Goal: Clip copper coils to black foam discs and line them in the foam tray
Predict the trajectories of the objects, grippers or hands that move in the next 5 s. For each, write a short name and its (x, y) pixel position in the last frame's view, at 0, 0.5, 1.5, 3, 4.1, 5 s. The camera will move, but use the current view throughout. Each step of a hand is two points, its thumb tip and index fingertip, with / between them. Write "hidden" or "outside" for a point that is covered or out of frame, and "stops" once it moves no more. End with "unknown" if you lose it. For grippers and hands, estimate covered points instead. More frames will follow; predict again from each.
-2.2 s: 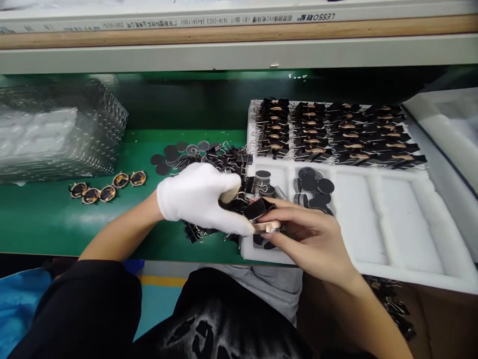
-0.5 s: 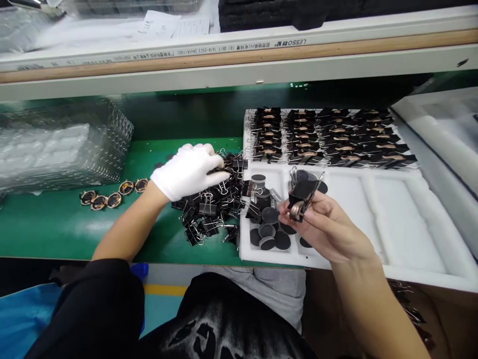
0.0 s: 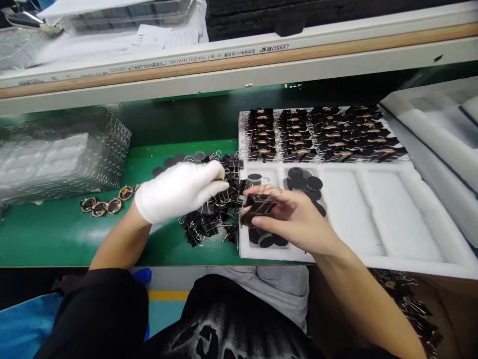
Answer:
copper ring coil: (258, 212) (240, 202) (270, 182) (269, 194) (430, 163) (392, 171)
black foam disc: (267, 207) (247, 206) (278, 182) (274, 201) (415, 169) hidden
black binder clip: (260, 204) (254, 193) (289, 171) (289, 194) (450, 162) (406, 170)
black binder clip: (224, 179) (235, 185) (241, 182) (251, 201) (406, 165) (374, 173)
left hand: (224, 185)/(217, 184) (229, 178)/(226, 189) (231, 200)/(207, 204) (252, 196)/(249, 206) (241, 201)/(247, 202) (124, 195)/(128, 187)
right hand: (250, 220)/(247, 201) (247, 204)/(247, 193) (278, 179)/(281, 176) (269, 201)/(273, 193) (406, 169)/(408, 164) unknown

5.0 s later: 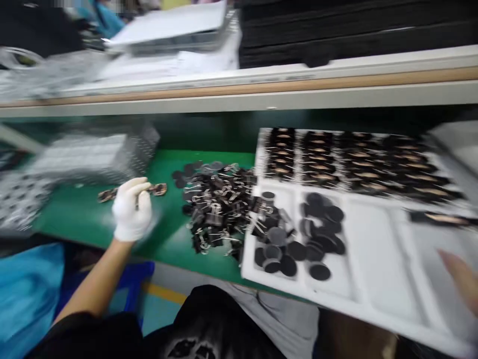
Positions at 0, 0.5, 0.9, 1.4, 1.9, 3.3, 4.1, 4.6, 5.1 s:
copper ring coil: (158, 189) (155, 192) (166, 180) (239, 220) (263, 240) (259, 242) (285, 213) (280, 212) (324, 226)
black foam disc: hidden (323, 244) (295, 235) (245, 219) (270, 241) (262, 248) (287, 216) (282, 215) (327, 232)
black binder clip: hidden hidden hidden hidden hidden (254, 226) (265, 219) (265, 218) (314, 248)
left hand: (142, 193)/(147, 186) (162, 199)/(163, 181) (176, 189)/(171, 161) (252, 230)/(265, 185) (241, 199)/(241, 187) (250, 243)/(219, 229) (253, 228)/(230, 232) (257, 229)/(234, 234) (229, 193)/(217, 190)

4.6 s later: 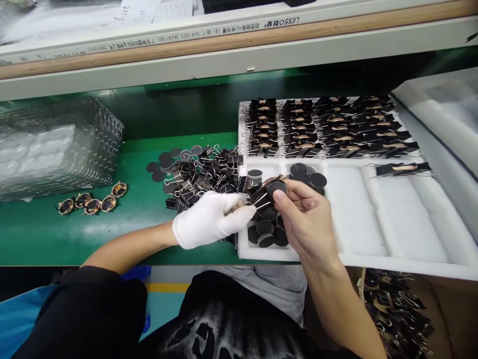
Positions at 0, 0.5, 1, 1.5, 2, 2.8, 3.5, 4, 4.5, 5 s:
copper ring coil: (275, 187) (323, 194) (248, 209) (258, 217) (290, 191) (281, 216) (279, 216) (265, 210) (268, 209) (307, 225)
black foam disc: (276, 190) (324, 199) (252, 212) (264, 219) (293, 195) (288, 219) (282, 219) (274, 216) (267, 214) (280, 227)
black binder clip: (259, 196) (314, 218) (237, 190) (256, 239) (313, 200) (304, 213) (302, 215) (288, 210) (287, 214) (326, 229)
black binder clip: hidden hidden hidden (246, 204) (255, 195) (271, 224) (264, 222) (254, 210) (249, 211) (266, 223)
left hand: (252, 209)/(229, 219) (216, 178)/(203, 177) (228, 159)/(219, 179) (249, 224)/(211, 217) (242, 207)/(218, 215) (259, 242)/(229, 245) (258, 241)/(240, 232) (253, 194)/(232, 230) (250, 211)/(236, 221) (251, 225)/(261, 209)
right hand: (271, 191)/(274, 182) (329, 188)/(319, 192) (249, 211)/(243, 200) (256, 215)/(249, 210) (274, 205)/(281, 200) (278, 235)/(278, 237) (275, 227)/(278, 231) (273, 216)/(308, 179) (258, 221)/(264, 205) (292, 227)/(283, 218)

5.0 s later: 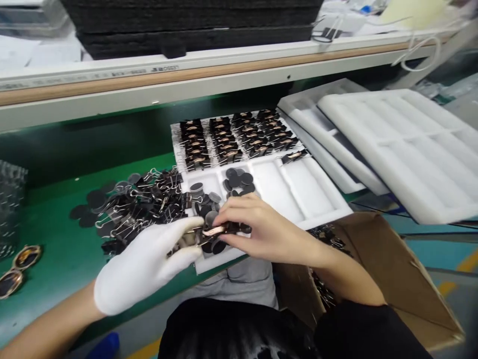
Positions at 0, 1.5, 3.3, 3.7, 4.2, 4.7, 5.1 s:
copper ring coil: (214, 231) (298, 166) stops
copper ring coil: (28, 257) hidden (43, 253) (73, 261) (251, 253) (243, 236) (222, 236)
black foam disc: hidden hidden hidden hidden (215, 202) (230, 232) (223, 232)
black binder clip: (232, 228) (306, 163) stops
black binder clip: (202, 237) (289, 171) stops
left hand: (192, 243)/(201, 223) (49, 247)/(48, 267) (66, 246)/(50, 233) (95, 256)/(90, 216) (219, 232)/(213, 215) (226, 228)/(228, 223) (222, 237)/(218, 222)

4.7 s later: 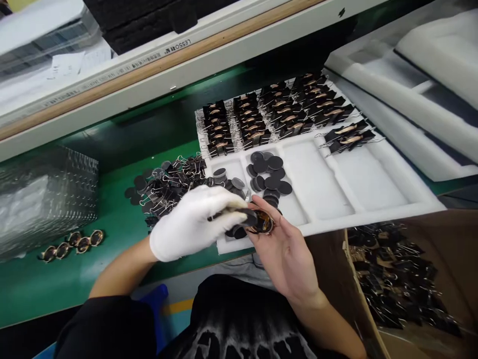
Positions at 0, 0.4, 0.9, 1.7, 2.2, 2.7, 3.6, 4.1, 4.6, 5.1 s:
copper ring coil: (261, 221) (240, 220) (220, 213) (242, 219) (204, 203) (176, 198) (147, 200) (130, 194) (138, 174) (141, 176)
black foam disc: (247, 216) (242, 216) (221, 209) (244, 217) (204, 201) (177, 196) (148, 199) (130, 193) (137, 173) (140, 175)
black binder clip: hidden hidden hidden (214, 211) (207, 183) (182, 190) (126, 219) (125, 198) (128, 184) (136, 184)
left hand: (243, 212)/(246, 207) (241, 221)/(237, 206) (227, 214)/(230, 215) (212, 210)/(189, 224) (202, 199)/(181, 200) (179, 201)/(158, 207) (126, 215)/(108, 237) (125, 199)/(119, 201) (96, 155)/(106, 166) (105, 165)/(112, 173)
right hand: (279, 211)/(257, 197) (245, 215)/(238, 196) (216, 214)/(214, 188) (245, 211)/(241, 209) (205, 194)/(205, 189) (178, 191)/(174, 190) (140, 197)/(143, 205) (126, 192)/(123, 199) (126, 172)/(134, 172) (135, 175)/(139, 175)

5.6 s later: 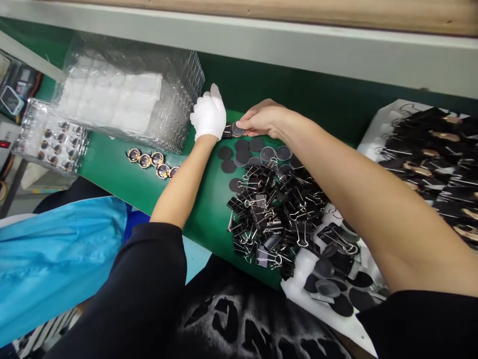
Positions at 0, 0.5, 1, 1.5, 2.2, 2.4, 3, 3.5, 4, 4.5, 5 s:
copper ring coil: (238, 130) (237, 130) (235, 131) (325, 126) (356, 224) (373, 252) outside outside outside outside outside
black foam disc: (238, 129) (237, 130) (235, 129) (259, 147) (358, 222) (364, 255) outside outside hidden hidden hidden
black binder clip: (228, 131) (230, 131) (227, 131) (316, 122) (379, 241) (395, 278) outside outside outside outside outside
black binder clip: hidden hidden hidden hidden (315, 187) (375, 221) hidden hidden outside outside outside
left hand: (215, 92)/(212, 96) (229, 95)/(216, 96) (213, 84)/(218, 98) (251, 185)/(229, 187) (325, 153)/(316, 163) (390, 129)/(375, 178) unknown
right hand: (234, 127)/(237, 127) (231, 125)/(238, 129) (233, 127)/(237, 126) (318, 99)/(326, 106) (335, 225)/(335, 209) (353, 246)/(361, 233) outside outside outside outside outside

